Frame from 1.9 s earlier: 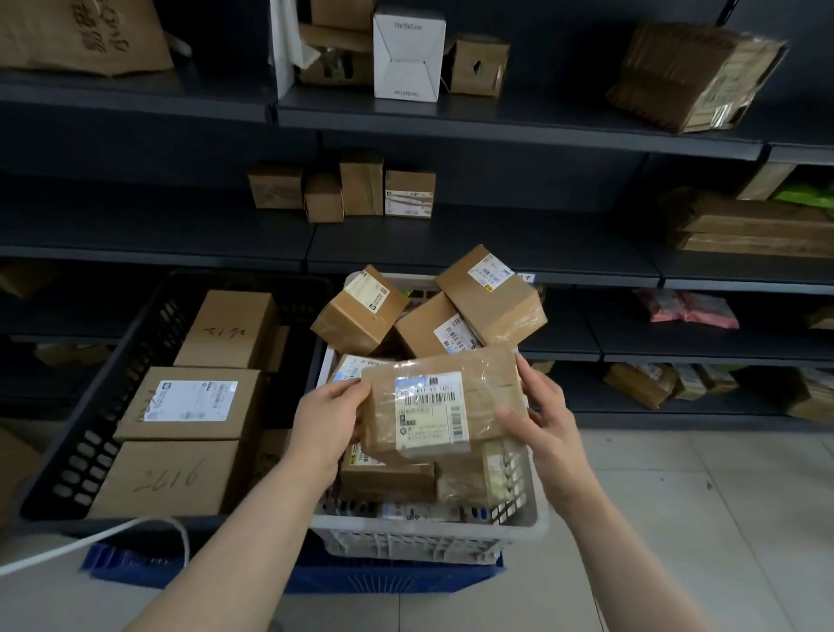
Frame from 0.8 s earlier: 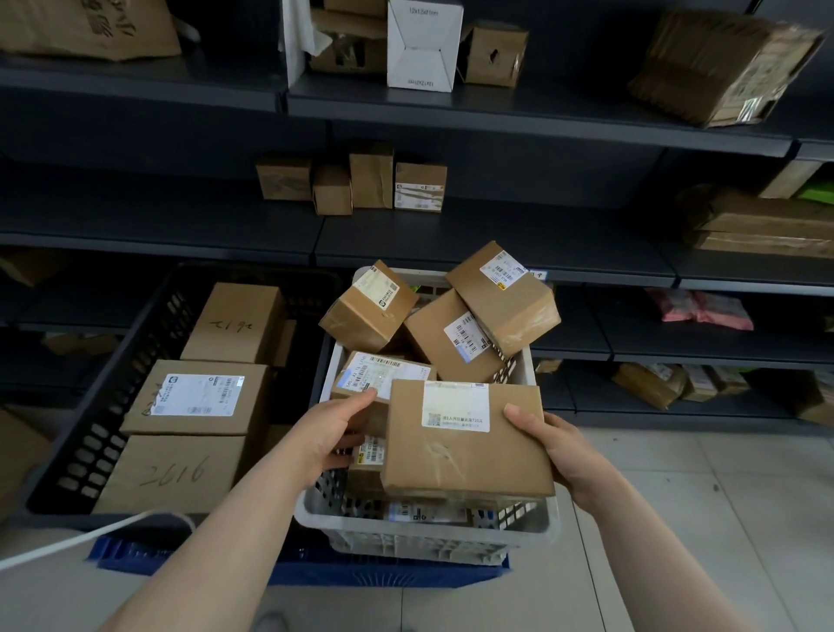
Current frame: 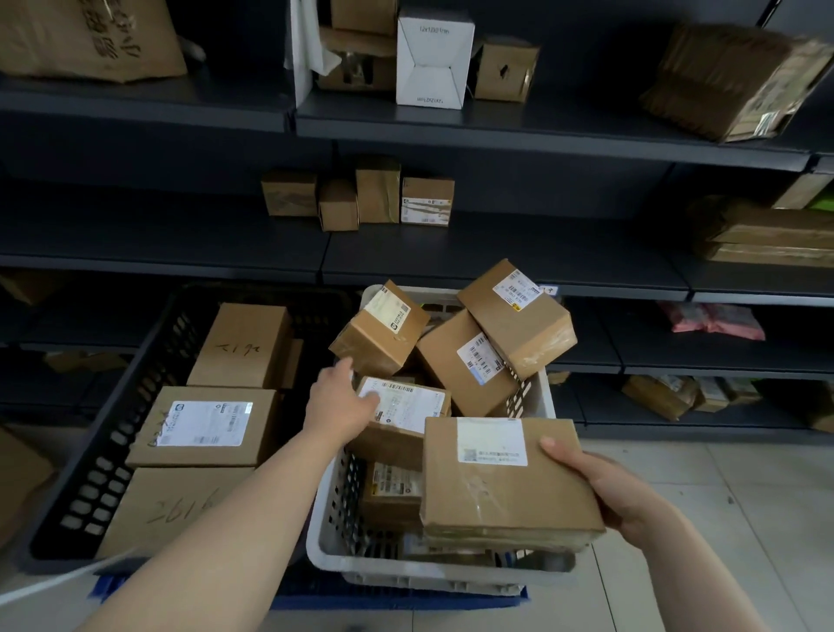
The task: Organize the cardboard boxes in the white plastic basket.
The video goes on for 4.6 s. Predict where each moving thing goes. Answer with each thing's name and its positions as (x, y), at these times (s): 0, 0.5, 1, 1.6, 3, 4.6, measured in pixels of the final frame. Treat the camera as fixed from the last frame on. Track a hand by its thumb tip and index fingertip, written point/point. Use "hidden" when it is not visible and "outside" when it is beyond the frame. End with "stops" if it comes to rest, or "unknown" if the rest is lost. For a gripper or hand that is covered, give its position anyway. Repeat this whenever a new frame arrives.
taped cardboard box with wraparound label: (508, 482) (519, 411) (425, 306) (389, 312) (382, 315) (382, 315)
cardboard box with pale yellow QR label: (380, 328) (388, 326) (293, 270) (282, 296) (406, 497) (389, 484)
narrow taped cardboard box with long label: (496, 505) (496, 505) (496, 505) hidden hidden (506, 490)
left hand: (379, 395)/(358, 360) (381, 319)/(335, 321) (287, 271)/(246, 275) (285, 314)/(231, 295) (386, 436)/(383, 452) (515, 460)/(463, 431)
right hand: (541, 444)/(541, 463) (563, 389)/(550, 417) (436, 307)/(476, 331) (376, 296)/(414, 327) (434, 464)/(450, 486) (557, 448)/(550, 441)

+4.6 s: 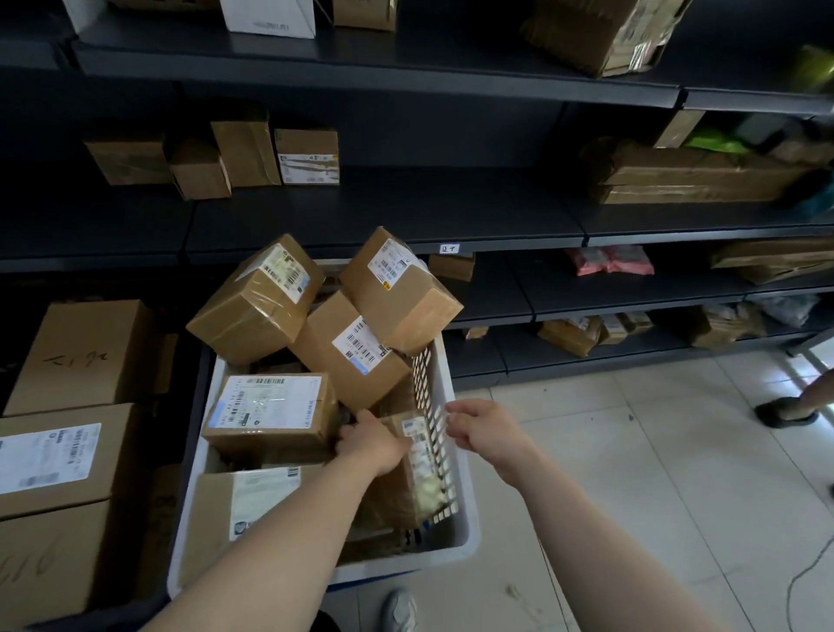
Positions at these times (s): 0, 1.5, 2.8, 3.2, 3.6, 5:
cardboard box marked 2614: (400, 289) (400, 289) (397, 287) (393, 278) (343, 297) (55, 327)
narrow taped cardboard box with long label: (407, 469) (405, 500) (404, 489) stops
left hand: (413, 438)/(361, 413) (370, 456)/(375, 455) (324, 339)/(312, 332) (311, 326)/(305, 333) (292, 211)/(295, 257) outside/(36, 335)
right hand: (449, 422)/(442, 416) (423, 442)/(412, 442) (407, 296)/(474, 292) (394, 282)/(464, 281) (353, 351)/(405, 270) (55, 344)/(98, 314)

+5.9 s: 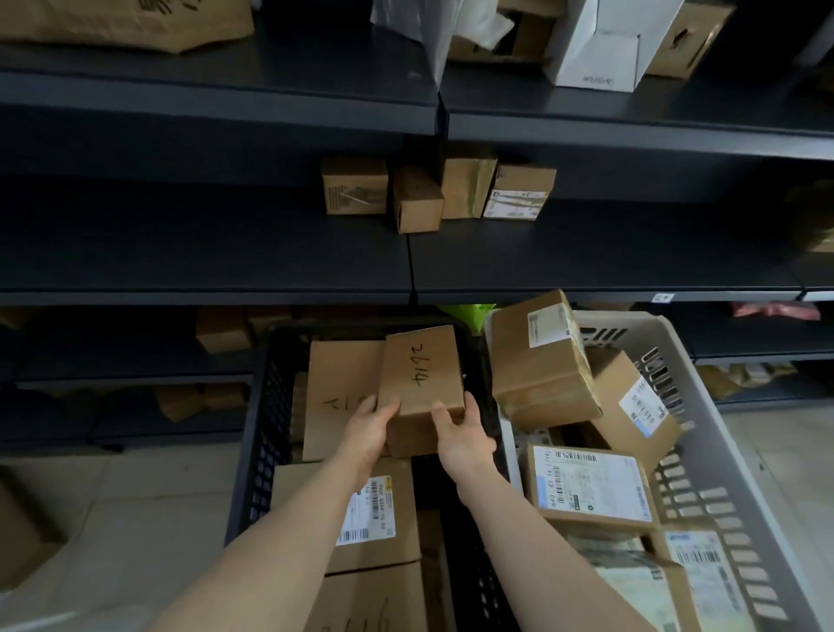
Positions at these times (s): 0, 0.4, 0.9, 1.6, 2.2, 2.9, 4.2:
left hand: (399, 400)/(401, 395) (404, 407)/(387, 385) (387, 449)/(376, 429) (402, 419)/(387, 399) (408, 487)/(379, 424) (409, 483)/(376, 422) (406, 421)/(381, 378)
right hand: (441, 400)/(471, 390) (442, 413)/(459, 395) (432, 410)/(447, 436) (438, 404)/(418, 444) (427, 416)/(433, 433) (420, 428)/(423, 441) (430, 428)/(423, 442)

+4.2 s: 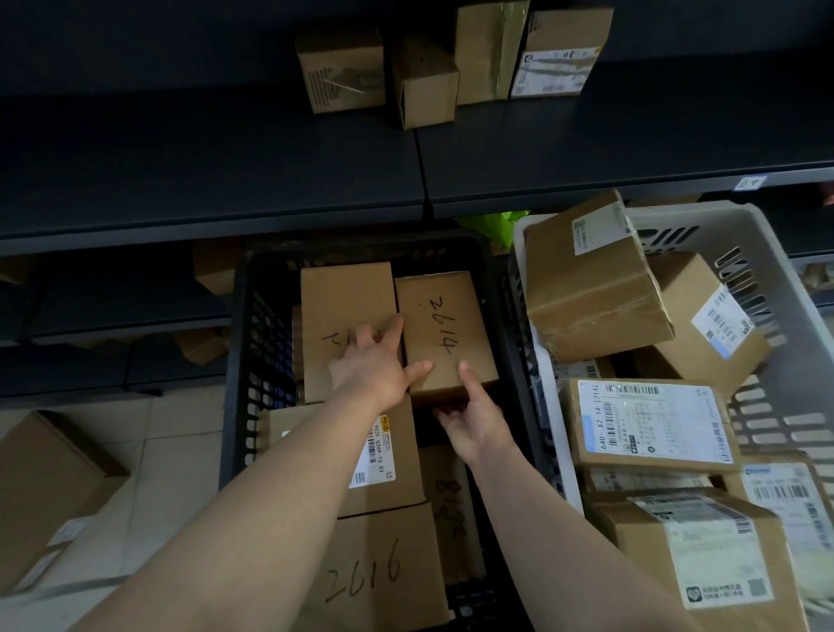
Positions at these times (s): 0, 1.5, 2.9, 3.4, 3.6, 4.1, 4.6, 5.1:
taped cardboard box with wraparound label: (596, 276) (596, 276) (583, 291) (598, 262) (600, 265) (587, 261) (615, 268) (672, 285)
cardboard box with small blue-white barcode label: (706, 323) (706, 323) (692, 360) (767, 297) (743, 314) (675, 329) (750, 297) outside
left hand: (428, 358)/(395, 310) (617, 311)/(599, 291) (638, 273)/(534, 268) (666, 279)/(567, 244) (671, 285)/(566, 248) (652, 274)/(550, 249) (673, 279)/(587, 238) (758, 305)/(650, 252)
right hand: (457, 364)/(450, 378) (773, 320)/(753, 301) (719, 353)/(734, 323) (810, 241)/(833, 249) (773, 264)/(810, 265) (723, 267)/(701, 299) (825, 240)/(807, 263) outside

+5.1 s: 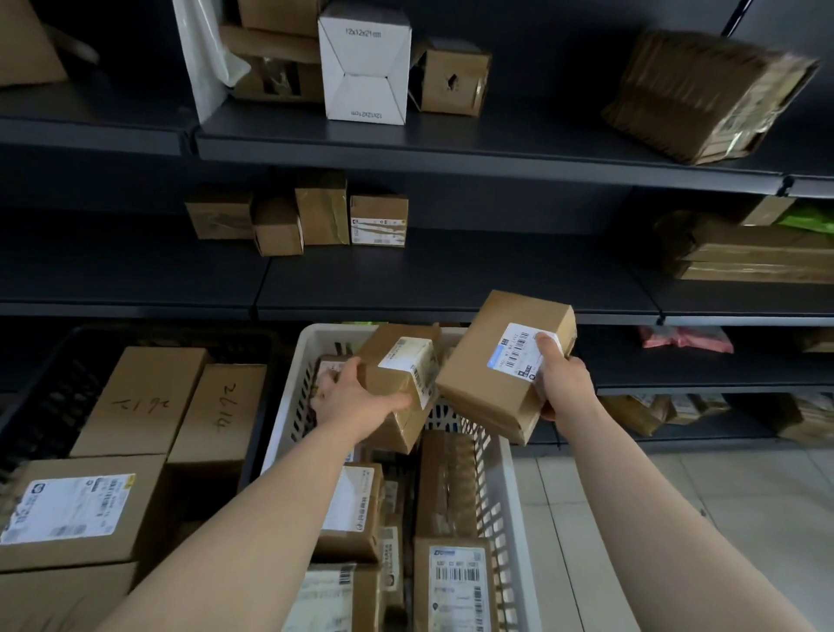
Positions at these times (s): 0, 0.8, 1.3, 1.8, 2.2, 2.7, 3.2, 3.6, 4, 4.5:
taped cardboard box with wraparound label: (397, 383) (325, 349) (331, 341) (335, 337) (356, 341) (324, 342) (297, 318) (249, 332) (300, 303) (312, 291)
cardboard box with small blue-white barcode label: (506, 364) (426, 408) (419, 400) (421, 397) (421, 399) (418, 403) (402, 378) (328, 401) (339, 412) (339, 412)
small brown cardboard box with white label: (447, 482) (447, 482) (447, 482) (447, 482) (447, 482) (447, 482) (447, 482) (447, 482) (424, 481) (426, 482)
left hand: (409, 396)/(356, 354) (342, 371)/(281, 329) (344, 363)/(288, 326) (347, 362)/(292, 325) (366, 375)/(312, 331) (328, 369)/(270, 337) (306, 348)/(245, 318) (256, 359)/(196, 346) (310, 336)/(252, 318) (322, 326)/(269, 306)
right hand: (541, 337)/(556, 356) (437, 377)/(466, 389) (433, 410)/(437, 396) (446, 424)/(447, 416) (439, 471)/(439, 471) (412, 405)/(432, 423) (407, 387)/(428, 399) (358, 410)/(351, 416) (417, 438)/(435, 421) (417, 456)/(437, 423)

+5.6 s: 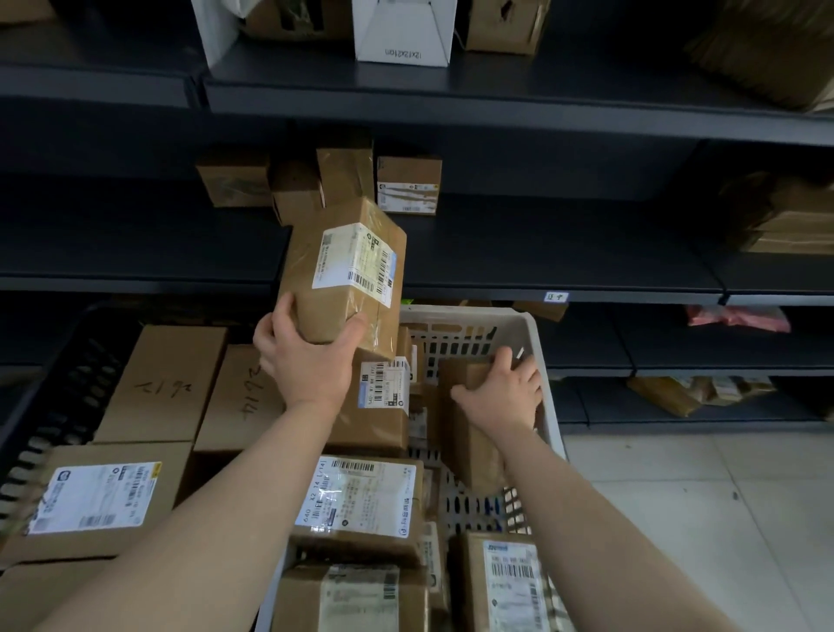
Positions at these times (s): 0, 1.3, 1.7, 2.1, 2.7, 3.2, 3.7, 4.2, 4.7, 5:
taped cardboard box with wraparound label: (344, 276) (350, 277) (358, 271) (362, 271) (369, 269) (328, 260) (267, 290) (310, 303) (341, 348) (367, 389)
cardboard box with small blue-white barcode label: (374, 401) (374, 401) (374, 401) (374, 401) (374, 401) (374, 401) (359, 387) (434, 366) (477, 418) (505, 478)
small brown cardboard box with white label: (474, 424) (460, 419) (463, 419) (465, 430) (473, 449) (471, 477) (470, 483) (470, 483) (470, 483) hidden
left hand: (359, 316)/(291, 291) (361, 317)/(296, 291) (365, 308)/(302, 282) (370, 308)/(310, 284) (378, 306)/(319, 278) (341, 301)/(275, 279) (277, 330)/(207, 312) (303, 334)/(258, 321) (326, 380)/(289, 365) (341, 427)/(309, 402)
right hand: (455, 388)/(496, 353) (461, 468)/(481, 421) (418, 439)/(485, 390) (449, 448)/(498, 400) (442, 457)/(478, 392) (452, 451)/(477, 396) (361, 397)/(384, 383) (445, 361)/(461, 355) (486, 403)/(499, 395) (513, 464)/(528, 448)

